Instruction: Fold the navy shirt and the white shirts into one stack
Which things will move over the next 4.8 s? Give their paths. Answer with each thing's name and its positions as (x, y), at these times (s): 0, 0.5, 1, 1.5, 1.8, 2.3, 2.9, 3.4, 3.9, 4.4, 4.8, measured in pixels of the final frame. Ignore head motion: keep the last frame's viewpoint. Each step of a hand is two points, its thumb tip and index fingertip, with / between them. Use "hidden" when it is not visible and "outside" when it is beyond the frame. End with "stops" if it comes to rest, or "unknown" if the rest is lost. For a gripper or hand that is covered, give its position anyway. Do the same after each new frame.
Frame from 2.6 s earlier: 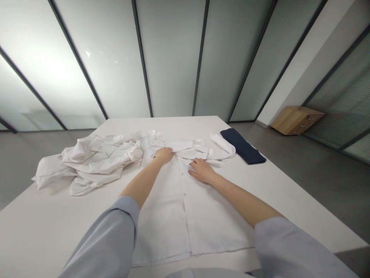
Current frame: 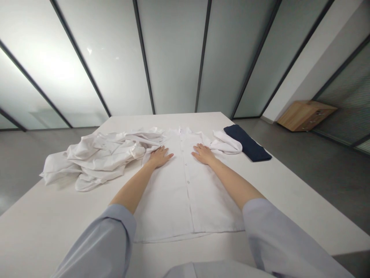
left hand: (172, 156)/(168, 150) (174, 159)/(168, 150) (172, 156)/(167, 150) (172, 157)/(167, 150) (172, 157)/(167, 150) (172, 157)/(167, 150) (172, 156)/(167, 149) (164, 143)/(169, 151) (167, 148)/(166, 142) (176, 152)/(177, 149) (159, 149)/(164, 157)
right hand: (193, 153)/(193, 149) (190, 157)/(193, 149) (202, 152)/(199, 149) (233, 139)/(234, 140) (217, 131)/(219, 128) (209, 150)/(214, 146) (247, 118)/(248, 116) (202, 155)/(202, 149) (210, 152)/(207, 146) (207, 152)/(205, 150) (206, 152)/(205, 150)

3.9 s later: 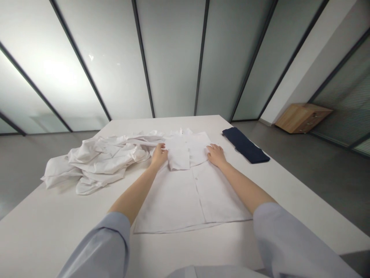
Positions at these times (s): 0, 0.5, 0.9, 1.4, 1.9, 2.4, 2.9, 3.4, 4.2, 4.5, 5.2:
left hand: (167, 150)/(166, 145) (176, 154)/(177, 151) (160, 151)/(164, 159) (171, 164)/(169, 156) (170, 156)/(166, 156) (173, 158)/(170, 152) (172, 158)/(170, 152) (172, 160)/(169, 153) (165, 150)/(164, 147) (153, 143)/(149, 141) (184, 164)/(189, 153)
right hand: (209, 153)/(207, 148) (206, 154)/(205, 152) (206, 154)/(204, 152) (203, 155)/(204, 150) (202, 159)/(206, 154) (207, 142)/(208, 146) (198, 149)/(202, 143) (199, 153)/(202, 146) (199, 155)/(199, 153) (199, 155)/(199, 153) (201, 140)/(201, 139)

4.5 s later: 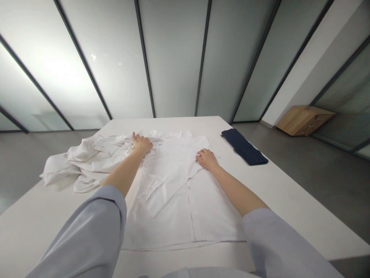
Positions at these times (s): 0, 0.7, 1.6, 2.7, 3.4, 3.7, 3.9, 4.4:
left hand: (151, 143)/(148, 141) (182, 165)/(187, 154) (157, 155)/(156, 156) (157, 141)/(157, 136) (150, 160)/(155, 159) (157, 151)/(157, 151) (166, 155)/(163, 149) (168, 162)/(164, 153)
right hand: (197, 156)/(197, 154) (199, 141)/(200, 140) (211, 165)/(209, 164) (212, 170)/(209, 165) (217, 168)/(213, 167) (218, 163)/(216, 160) (203, 160)/(203, 156) (199, 167)/(201, 158)

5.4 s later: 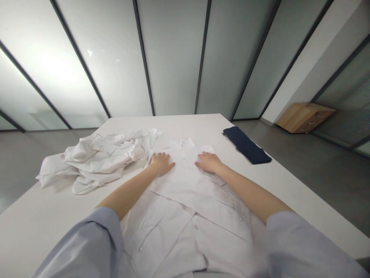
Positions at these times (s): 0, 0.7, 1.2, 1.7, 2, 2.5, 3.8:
white button-up shirt: (188, 204) (188, 203) (188, 206) (188, 203) (188, 194) (187, 171) (186, 157)
left hand: (174, 163)/(169, 157) (167, 149)/(169, 147) (173, 156)/(173, 149) (182, 164)/(179, 155) (187, 163)/(182, 153) (184, 159)/(179, 154) (177, 164)/(173, 157)
right hand: (196, 162)/(198, 157) (197, 148)/(194, 147) (191, 153)/(191, 147) (185, 158)/(188, 150) (187, 155)/(190, 147) (185, 158)/(188, 150) (193, 161)/(194, 153)

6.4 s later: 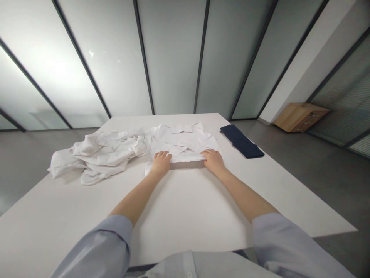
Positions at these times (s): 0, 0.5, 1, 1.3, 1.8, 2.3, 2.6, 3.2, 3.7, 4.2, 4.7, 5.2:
white button-up shirt: (184, 148) (184, 146) (186, 153) (186, 148) (187, 170) (186, 161) (185, 160) (183, 161) (183, 160) (186, 161) (184, 159) (185, 150)
left hand: (166, 162)/(171, 159) (160, 159)/(162, 157) (158, 147)/(161, 144) (161, 143)/(163, 141) (159, 160)/(159, 158) (150, 143)/(149, 143) (151, 140)/(150, 139) (174, 155)/(170, 148) (170, 154)/(163, 147) (171, 155)/(163, 147) (180, 163)/(175, 156) (180, 153)/(176, 147)
right hand: (206, 161)/(200, 155) (212, 158)/(207, 154) (223, 154)/(216, 155) (209, 138)/(207, 138) (216, 157)/(213, 156) (217, 137)/(215, 137) (212, 135)/(211, 134) (190, 155)/(193, 149) (192, 151)/(195, 147) (207, 145)/(210, 141) (182, 162)/(183, 155) (188, 152)/(190, 147)

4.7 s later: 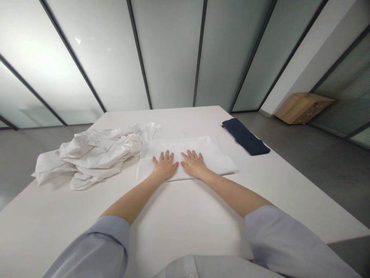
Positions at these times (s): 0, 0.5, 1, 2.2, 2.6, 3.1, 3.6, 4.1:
white button-up shirt: (183, 158) (184, 148) (182, 149) (185, 158) (186, 161) (186, 161) (185, 162) (183, 162)
left hand: (178, 162)/(174, 155) (179, 151)/(175, 145) (162, 157)/(160, 149) (194, 168)/(192, 163) (169, 154)/(162, 151) (168, 149)/(163, 142) (167, 151)/(169, 145) (167, 154)/(168, 145)
right hand: (181, 162)/(182, 153) (187, 150)/(189, 144) (207, 149)/(207, 144) (202, 145)/(202, 141) (201, 147)/(204, 148) (199, 147)/(199, 139) (200, 147)/(196, 144) (201, 152)/(195, 142)

